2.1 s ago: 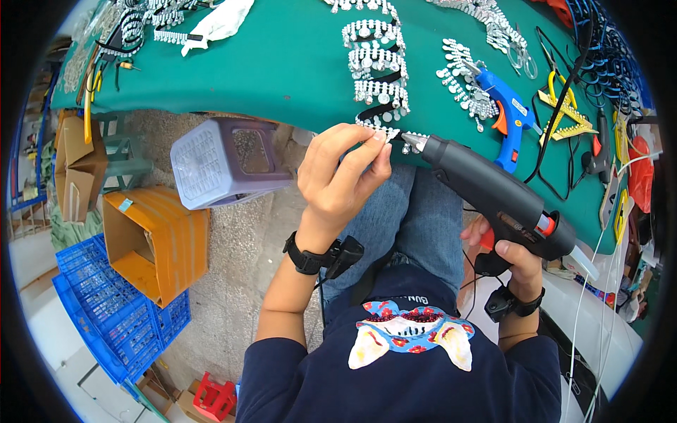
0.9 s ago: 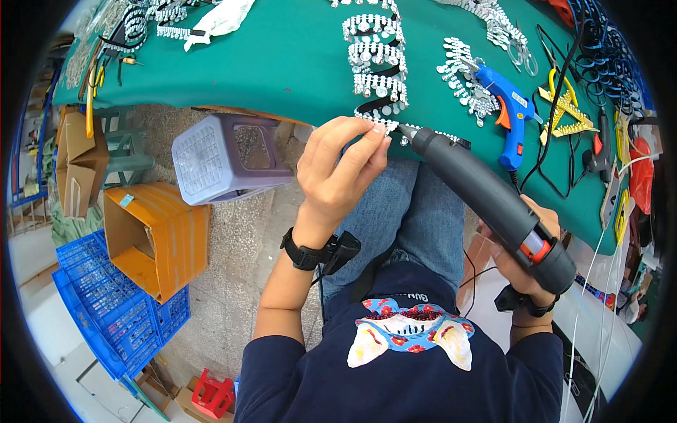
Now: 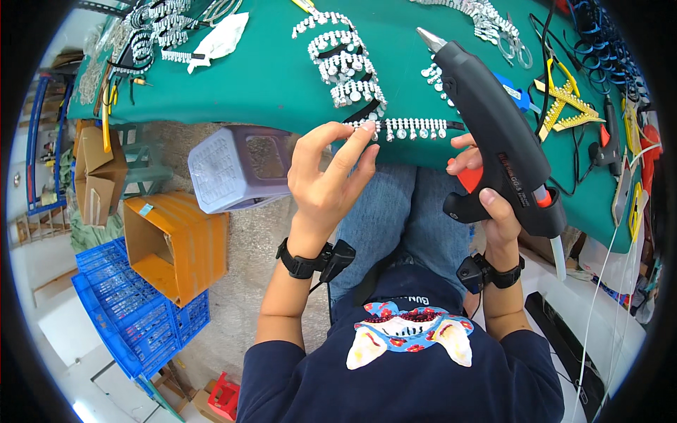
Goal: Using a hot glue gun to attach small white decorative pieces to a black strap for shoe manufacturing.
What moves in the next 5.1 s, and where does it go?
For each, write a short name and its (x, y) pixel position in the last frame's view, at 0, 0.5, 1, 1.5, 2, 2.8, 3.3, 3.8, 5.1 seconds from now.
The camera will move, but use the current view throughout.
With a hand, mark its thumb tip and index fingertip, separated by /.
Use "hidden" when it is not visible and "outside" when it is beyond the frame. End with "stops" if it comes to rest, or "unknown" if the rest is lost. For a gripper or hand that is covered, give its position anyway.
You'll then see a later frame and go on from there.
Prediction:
large black hot glue gun: (499, 137) (492, 121) (477, 115) (471, 114) (459, 127) (419, 122) (447, 141) (437, 143) (447, 156)
black spiral strap with white beads: (346, 68) (350, 65) (349, 66) (352, 65) (354, 68) (366, 59) (341, 82) stops
left hand: (367, 149)/(369, 127) (363, 156)/(375, 123) (356, 144)/(374, 127) (360, 153)/(381, 128) (373, 165)/(366, 154) (362, 158)/(339, 138) (321, 141)/(306, 131) (328, 147)/(309, 135) (329, 150)/(326, 139)
right hand: (485, 194)/(469, 153) (481, 185)/(467, 122) (471, 177)/(449, 130) (466, 179)/(447, 134) (456, 187)/(439, 142) (427, 193)/(391, 152) (453, 203)/(424, 151) (448, 205)/(420, 162) (466, 214)/(436, 173)

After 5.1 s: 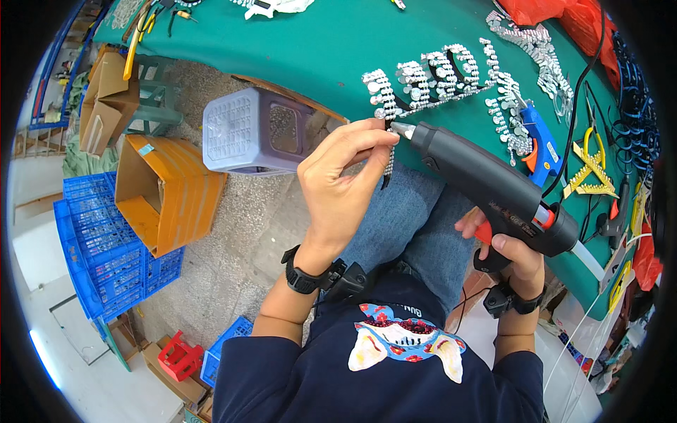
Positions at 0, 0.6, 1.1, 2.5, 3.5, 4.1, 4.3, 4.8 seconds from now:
large black hot glue gun: (492, 187) (497, 189) hidden (506, 195) (508, 193) (510, 189) (495, 184) (506, 161)
left hand: (387, 145)/(389, 133) (388, 150)/(394, 138) (388, 146)/(382, 136) (382, 145)/(350, 123) (394, 133)/(346, 96) (389, 126)/(350, 94) (386, 120)/(351, 91) (380, 166)/(365, 132)
right hand: (494, 245)/(476, 198) (501, 243)/(481, 212) unknown

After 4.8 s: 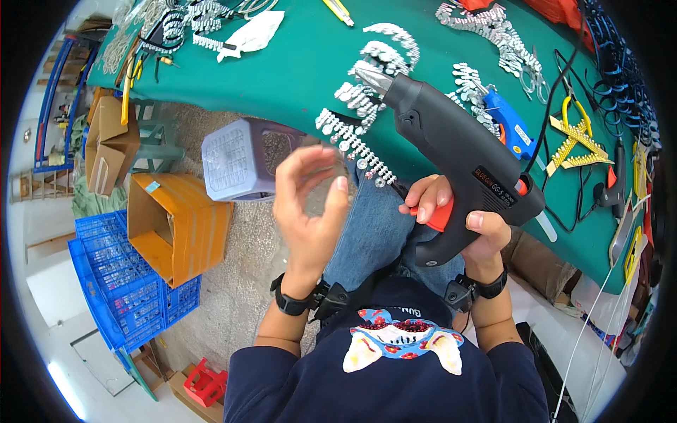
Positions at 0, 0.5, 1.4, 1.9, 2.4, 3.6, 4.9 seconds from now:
large black hot glue gun: (461, 151) (464, 145) (509, 205) (499, 205) (501, 206) (501, 207) (492, 160)
black spiral strap with white beads: (360, 102) (359, 99) (368, 84) (367, 80) (368, 80) hidden (367, 81)
left hand: (342, 178)/(322, 151) (376, 183)/(381, 173) (393, 162)/(390, 152) stops
right hand: (481, 224)/(439, 198) (480, 212)/(440, 189) (517, 256)/(497, 213) (506, 257)/(488, 218) (504, 257)/(491, 221) (503, 253)/(494, 225) (496, 226)/(464, 190)

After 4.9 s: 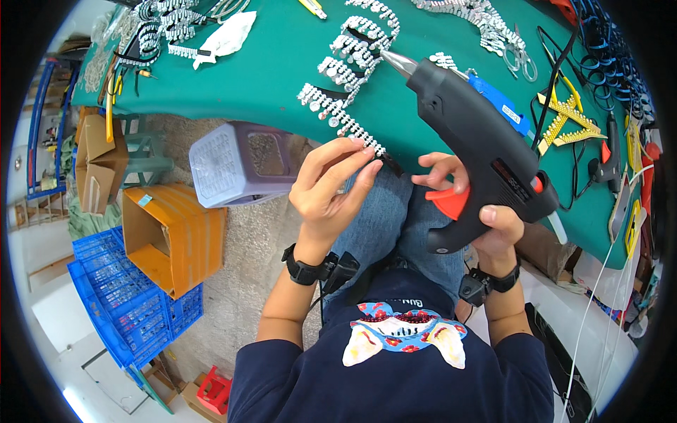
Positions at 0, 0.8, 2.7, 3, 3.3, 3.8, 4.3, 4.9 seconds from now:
large black hot glue gun: (478, 143) (442, 135) (525, 139) (488, 113) (502, 118) (479, 105) (502, 110) (523, 133)
black spiral strap with white beads: (342, 73) (338, 75) (190, 186) (91, 281) hidden hidden hidden hidden
black spiral strap with white beads: (180, 25) (180, 25) (180, 25) (180, 25) (180, 25) (180, 6) (82, 67) (412, 162)
left hand: (374, 164)/(368, 152) (365, 157)/(367, 153) (189, 198)/(185, 180) (101, 259)/(94, 259) (105, 212)/(99, 208) (198, 12)/(165, 16) (74, 66)/(81, 61) (391, 119)/(427, 147)
right hand: (488, 211)/(452, 176) (455, 206)/(417, 174) (509, 198)/(483, 144) (498, 180)/(473, 142) (494, 176)/(466, 142) (478, 166)/(451, 136) (498, 172)/(468, 140) (536, 204)/(496, 131)

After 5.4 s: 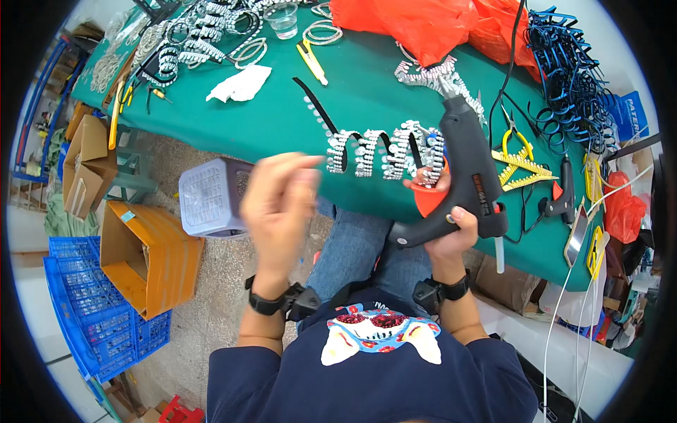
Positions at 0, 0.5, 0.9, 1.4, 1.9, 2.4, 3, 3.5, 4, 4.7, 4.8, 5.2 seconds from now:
large black hot glue gun: (471, 171) (455, 184) (495, 209) (498, 223) (490, 215) (493, 222) (502, 232) (502, 234) (502, 234) (489, 237) (492, 232) (499, 214)
left hand: (301, 172)/(309, 161) (417, 161)/(415, 141) (423, 175)/(419, 155) (415, 195)/(413, 183) (412, 192)/(416, 180) (416, 189)/(419, 180) (424, 193)/(426, 188) (427, 194)/(428, 190) (428, 193)/(429, 188) (424, 188)/(427, 173) (423, 187)/(425, 165) (425, 179)/(421, 158)
right hand: (457, 210)/(439, 167) (440, 222)/(429, 189) (481, 248)/(464, 221) (502, 262)/(484, 223) (501, 254)/(478, 222) (501, 261)/(484, 226) (505, 272)/(498, 239) (503, 274)/(501, 243) (503, 275)/(502, 242) (483, 273)/(489, 243) (485, 266)/(484, 243) (489, 250)/(479, 231)

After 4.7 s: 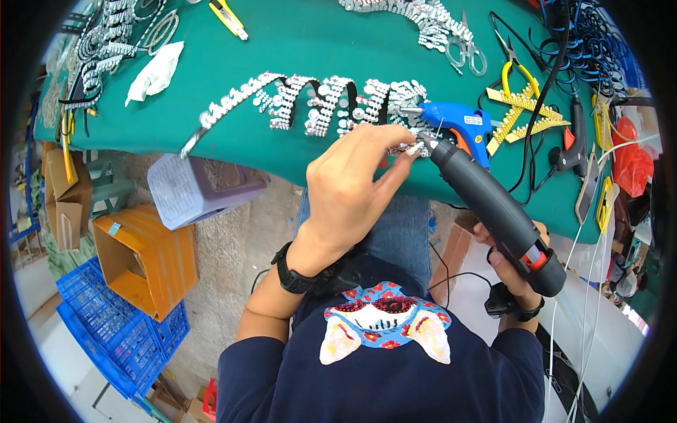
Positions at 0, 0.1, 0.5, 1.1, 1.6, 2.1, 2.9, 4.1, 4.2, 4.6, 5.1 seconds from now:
large black hot glue gun: (495, 211) (499, 205) (509, 184) (513, 186) (485, 153) (471, 133) (488, 105) (507, 168) (507, 169) (515, 159) (514, 158)
black spiral strap with white beads: (326, 106) (327, 105) (325, 102) (325, 100) (327, 94) (324, 92) (334, 96) (305, 154) (305, 156) (307, 152) (312, 158)
left hand: (402, 155)/(404, 136) (401, 154)/(399, 125) (400, 147)/(392, 116) (395, 138)/(383, 134) (392, 136)/(378, 109) (384, 126)/(356, 87) (333, 121)/(336, 48) (336, 174)/(259, 127) (338, 175)/(259, 128) (332, 179)/(299, 109) (324, 180)/(309, 112)
right hand: (487, 259)/(495, 218) (489, 252)/(488, 219) (495, 235)/(482, 206) (498, 238)/(484, 207) (474, 220)/(441, 171) (456, 208)/(422, 163) (474, 181)/(433, 131) (483, 254)/(455, 212) (484, 253)/(454, 211) (490, 240)/(464, 198) (489, 240)/(463, 199)

